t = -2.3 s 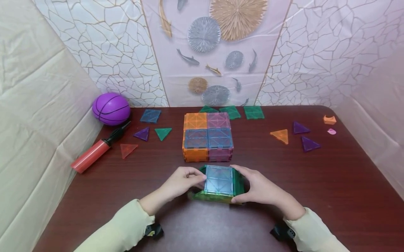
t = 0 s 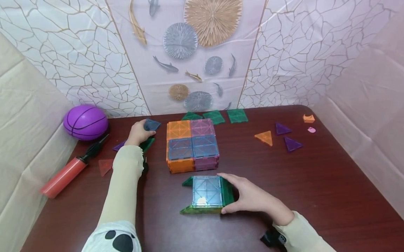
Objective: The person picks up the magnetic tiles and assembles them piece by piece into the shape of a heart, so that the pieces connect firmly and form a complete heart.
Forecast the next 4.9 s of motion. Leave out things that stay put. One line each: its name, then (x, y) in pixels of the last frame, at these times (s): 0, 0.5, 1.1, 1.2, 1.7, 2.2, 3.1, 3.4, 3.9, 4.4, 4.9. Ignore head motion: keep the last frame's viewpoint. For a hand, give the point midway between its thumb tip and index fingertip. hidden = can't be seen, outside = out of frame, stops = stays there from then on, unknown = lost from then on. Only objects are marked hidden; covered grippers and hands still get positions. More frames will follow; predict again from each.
half-hexagon magnetic tile assembly: (208, 195) (208, 195) (208, 195) (208, 195) (208, 195) (203, 195) (200, 191) (198, 191) (198, 193) (196, 191) (195, 184)
blue square tile: (151, 125) (145, 122) (155, 172) (159, 178) (179, 193) (181, 197) (176, 193) (175, 193) (174, 193) (173, 193) (174, 187)
left hand: (154, 125) (148, 121) (161, 168) (166, 175) (186, 189) (190, 193) (189, 189) (187, 189) (185, 182) (181, 182) (181, 181)

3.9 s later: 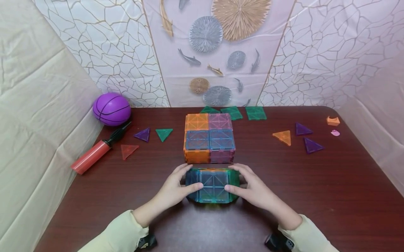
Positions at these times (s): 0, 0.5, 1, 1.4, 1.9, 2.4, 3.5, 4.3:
half-hexagon magnetic tile assembly: (213, 185) (212, 183) (211, 176) (210, 171) (210, 167) (208, 168) (183, 170) (183, 170)
square multicolored magnetic tile box: (210, 137) (210, 137) (210, 137) (210, 137) (210, 137) (208, 134) (196, 136) (196, 136)
blue square tile: (192, 181) (191, 182) (192, 176) (191, 172) (191, 167) (189, 168) hidden hidden
left hand: (202, 173) (197, 173) (197, 172) (196, 167) (194, 160) (191, 154) (165, 135) (169, 132)
right hand: (230, 176) (230, 176) (231, 171) (231, 166) (231, 159) (229, 158) (225, 160) (282, 132)

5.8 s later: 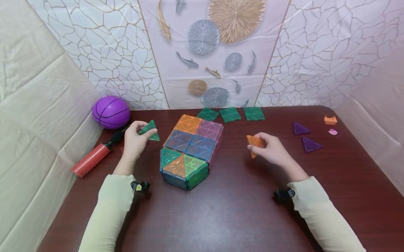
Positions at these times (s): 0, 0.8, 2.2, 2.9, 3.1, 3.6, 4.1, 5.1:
green triangle tile: (150, 130) (200, 157) (215, 161) (220, 160) (220, 160) (220, 160) (220, 160) (218, 163)
orange triangle tile: (254, 144) (221, 158) (228, 166) (233, 165) (234, 165) (234, 165) (233, 166) (231, 170)
red triangle tile: (126, 152) (126, 152) (126, 152) (129, 150) (130, 151) (129, 154) (124, 159) (185, 168)
left hand: (159, 128) (208, 154) (169, 133) (137, 146) (136, 149) (137, 151) (134, 151) (192, 161)
right hand: (253, 144) (222, 157) (226, 161) (233, 161) stops

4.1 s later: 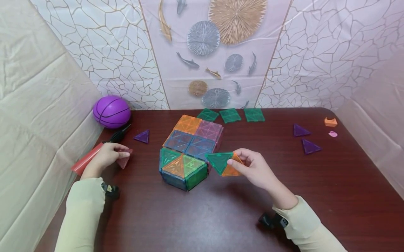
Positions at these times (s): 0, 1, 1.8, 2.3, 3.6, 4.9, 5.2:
green triangle tile: (219, 160) (218, 163) (216, 166) (232, 174) (236, 175) stops
orange triangle tile: (232, 167) (230, 171) (228, 175) (244, 175) stops
red triangle tile: (124, 159) (184, 168) (202, 170) (221, 178) stops
left hand: (134, 151) (191, 162) (206, 166) (226, 175) (223, 163) (150, 132) (151, 133)
right hand: (232, 161) (231, 163) (231, 168) (243, 173) (254, 164) (312, 142) (312, 144)

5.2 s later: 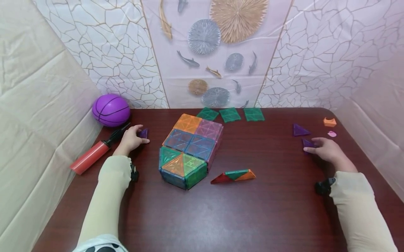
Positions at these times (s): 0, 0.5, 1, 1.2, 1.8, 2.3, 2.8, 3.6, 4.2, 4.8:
purple triangle tile: (144, 134) (140, 137) (135, 129) (143, 129) (190, 155) (210, 173) (213, 176) (209, 182) (205, 182) (204, 181)
purple triangle tile: (308, 145) (307, 150) (295, 146) (287, 144) (255, 151) (234, 169) (227, 176) (221, 178) (217, 176) (217, 176)
left hand: (151, 132) (147, 136) (143, 128) (149, 127) (197, 154) (217, 172) (223, 176) (214, 177) (210, 178) (210, 176)
right hand: (311, 143) (308, 147) (298, 141) (291, 138) (258, 147) (235, 163) (229, 170) (261, 141) (298, 125) (302, 129)

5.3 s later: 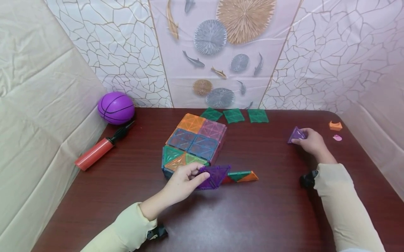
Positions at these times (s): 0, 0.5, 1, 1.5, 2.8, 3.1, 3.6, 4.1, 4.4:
purple triangle tile: (206, 179) (206, 178) (211, 177) (217, 177) (235, 156) (236, 160) (236, 161) (232, 163) (232, 164)
purple triangle tile: (218, 174) (218, 172) (224, 172) (232, 174) (245, 154) (245, 158) (244, 158) stops
purple triangle tile: (297, 137) (275, 141) (249, 170) (247, 176) (257, 153) (255, 156) (253, 156) (248, 155) (249, 156)
left hand: (212, 175) (214, 173) (219, 173) (225, 172) (242, 154) (240, 155) (241, 160) (242, 163) (243, 165)
right hand: (299, 135) (277, 140) (250, 169) (245, 176) (252, 153) (250, 157) (247, 158) (256, 131) (261, 122)

